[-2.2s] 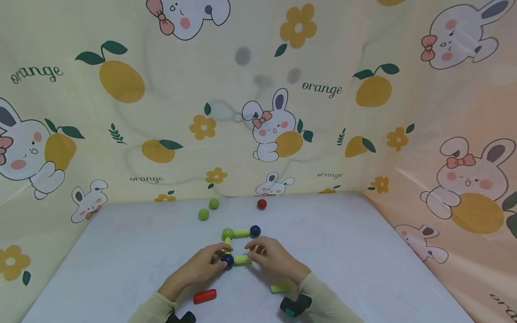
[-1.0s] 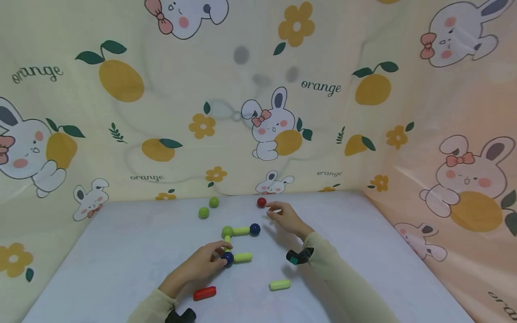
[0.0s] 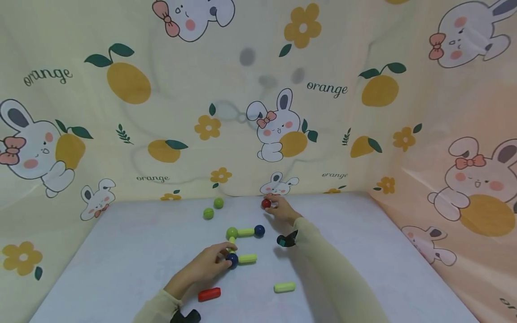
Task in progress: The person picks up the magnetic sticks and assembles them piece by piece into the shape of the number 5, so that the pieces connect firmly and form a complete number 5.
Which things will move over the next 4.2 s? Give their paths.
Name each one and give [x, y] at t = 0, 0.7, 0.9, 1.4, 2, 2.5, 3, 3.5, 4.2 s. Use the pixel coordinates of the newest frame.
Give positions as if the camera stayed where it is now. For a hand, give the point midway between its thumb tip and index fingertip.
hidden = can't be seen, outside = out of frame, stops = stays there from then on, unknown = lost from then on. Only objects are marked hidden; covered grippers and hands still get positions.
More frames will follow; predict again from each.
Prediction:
red magnetic ball: [266, 204] [269, 206] [270, 206] [271, 207] [268, 213] [266, 231] [266, 251] [264, 256] [264, 257]
right hand: [270, 203] [272, 207] [273, 206] [275, 207] [272, 213] [270, 230] [270, 250] [268, 255] [267, 256]

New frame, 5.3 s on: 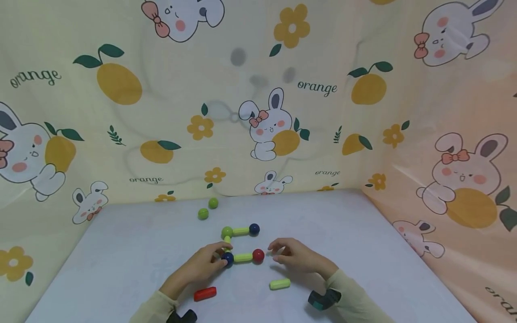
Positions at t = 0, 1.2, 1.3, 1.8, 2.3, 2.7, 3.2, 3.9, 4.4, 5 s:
light green magnetic stick: [279, 284] [279, 284] [279, 284] [278, 283] [277, 274] [272, 272] [264, 271] stops
right hand: [275, 254] [283, 275] [282, 277] [280, 280] [279, 275] [276, 270] [267, 270] [266, 269] [267, 263] [263, 250]

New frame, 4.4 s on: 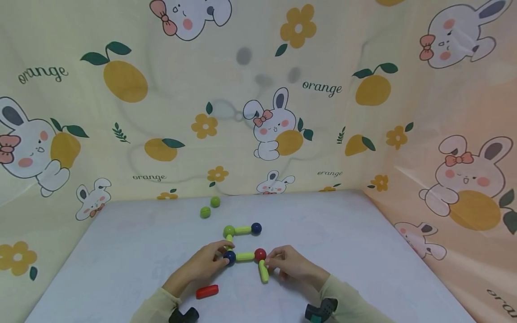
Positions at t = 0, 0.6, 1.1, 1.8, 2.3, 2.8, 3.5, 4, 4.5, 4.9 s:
green magnetic ball: [205, 212] [205, 212] [205, 212] [205, 212] [205, 212] [206, 212] [201, 216] [198, 215] [202, 219] [214, 226]
left hand: [237, 254] [238, 254] [238, 254] [227, 242] [208, 220] [209, 210] [208, 216] [206, 214] [210, 218] [222, 225]
right hand: [270, 262] [265, 249] stops

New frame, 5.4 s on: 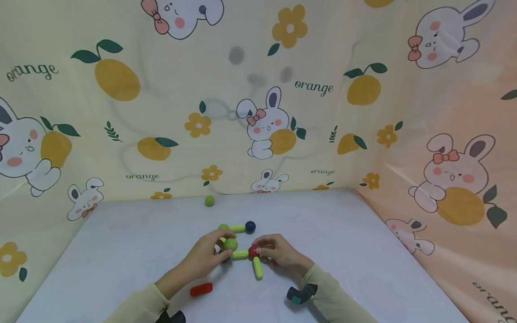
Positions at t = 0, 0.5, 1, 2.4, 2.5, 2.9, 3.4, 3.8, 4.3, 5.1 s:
green magnetic ball: [230, 244] [247, 266] [256, 279] [261, 284] stops
left hand: [239, 244] [254, 267] [263, 281] [270, 282] [269, 282] [268, 281] [260, 280] [247, 271] [225, 267] [210, 285]

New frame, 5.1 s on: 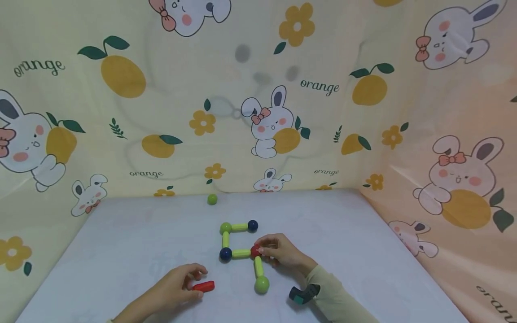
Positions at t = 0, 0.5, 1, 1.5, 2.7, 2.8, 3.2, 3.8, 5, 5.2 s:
red magnetic stick: [204, 287] [203, 287] [204, 286] [207, 283] [241, 284] stops
left hand: [212, 284] [207, 289] [207, 286] [209, 282] [244, 284] [245, 284] [249, 283] [248, 285] [240, 270] [234, 254]
right hand: [261, 247] [261, 247] [261, 248] [261, 248] [261, 248] [261, 248] [261, 248] [265, 249] [264, 279] [265, 279]

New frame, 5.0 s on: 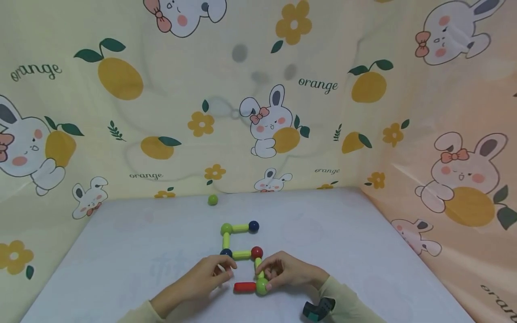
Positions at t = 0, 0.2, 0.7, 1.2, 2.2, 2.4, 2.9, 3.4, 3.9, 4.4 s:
green magnetic ball: [213, 200] [213, 200] [213, 200] [213, 200] [213, 199] [216, 203] [209, 206] [204, 212] [201, 219] [197, 227]
left hand: [241, 271] [234, 255] [220, 229] [214, 213] [220, 199] [223, 205] [218, 206] [213, 211] [209, 218] [207, 226]

